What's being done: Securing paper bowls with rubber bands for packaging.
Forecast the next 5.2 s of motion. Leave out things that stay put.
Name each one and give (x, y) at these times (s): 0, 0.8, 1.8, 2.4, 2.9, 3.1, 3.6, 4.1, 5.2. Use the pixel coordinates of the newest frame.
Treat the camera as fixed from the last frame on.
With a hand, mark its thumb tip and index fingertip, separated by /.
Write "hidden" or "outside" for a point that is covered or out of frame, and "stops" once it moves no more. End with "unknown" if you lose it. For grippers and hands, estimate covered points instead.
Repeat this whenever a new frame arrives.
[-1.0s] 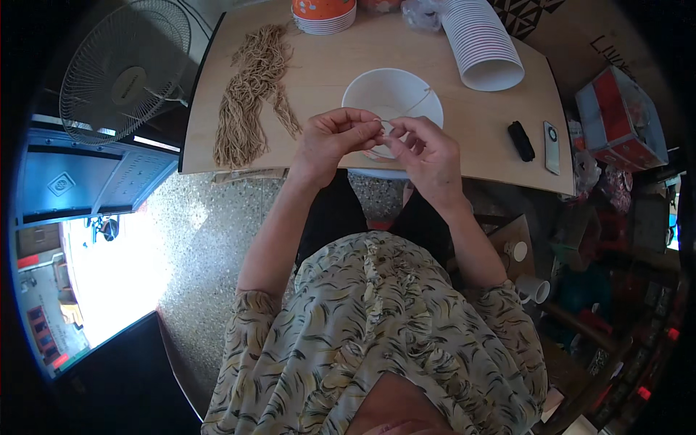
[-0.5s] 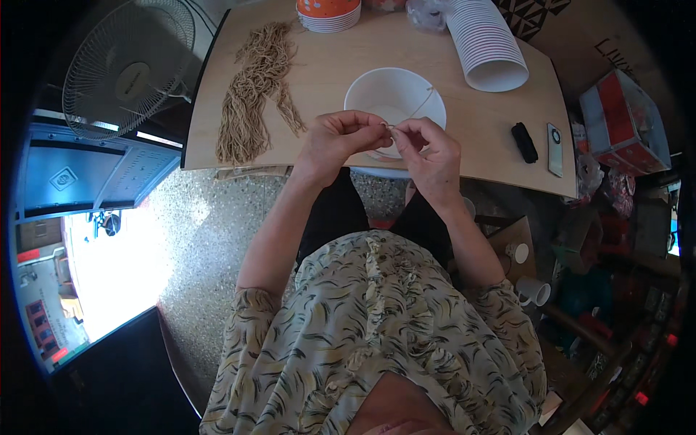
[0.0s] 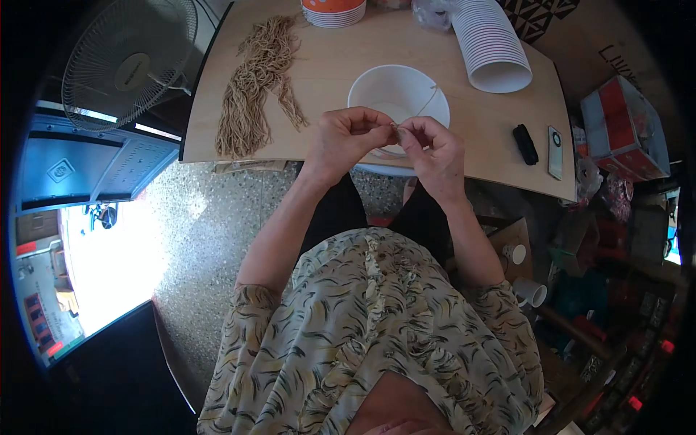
white paper bowl: (398, 109) (401, 112) (402, 114) (402, 114) (403, 114) (402, 116) (406, 116) (413, 120) (412, 117)
piece of tan twine: (400, 125) (405, 126) (400, 127) (398, 130) (400, 134) (401, 134) (401, 128) (404, 127) (415, 125)
left hand: (388, 129)/(390, 125) (394, 135)/(395, 129) (391, 131)/(392, 127) (390, 134)/(391, 128) (392, 138)/(391, 132) (392, 138)/(391, 132) (390, 132)/(390, 127) (391, 130)/(393, 120) (406, 128)/(406, 124)
right hand: (403, 133)/(402, 131) (405, 128)/(403, 131) (403, 133)/(405, 129) (404, 135)/(407, 130) (404, 139)/(404, 132) (405, 137)/(405, 133) (409, 127)/(404, 120) (411, 130)/(407, 126) (421, 128)/(420, 108)

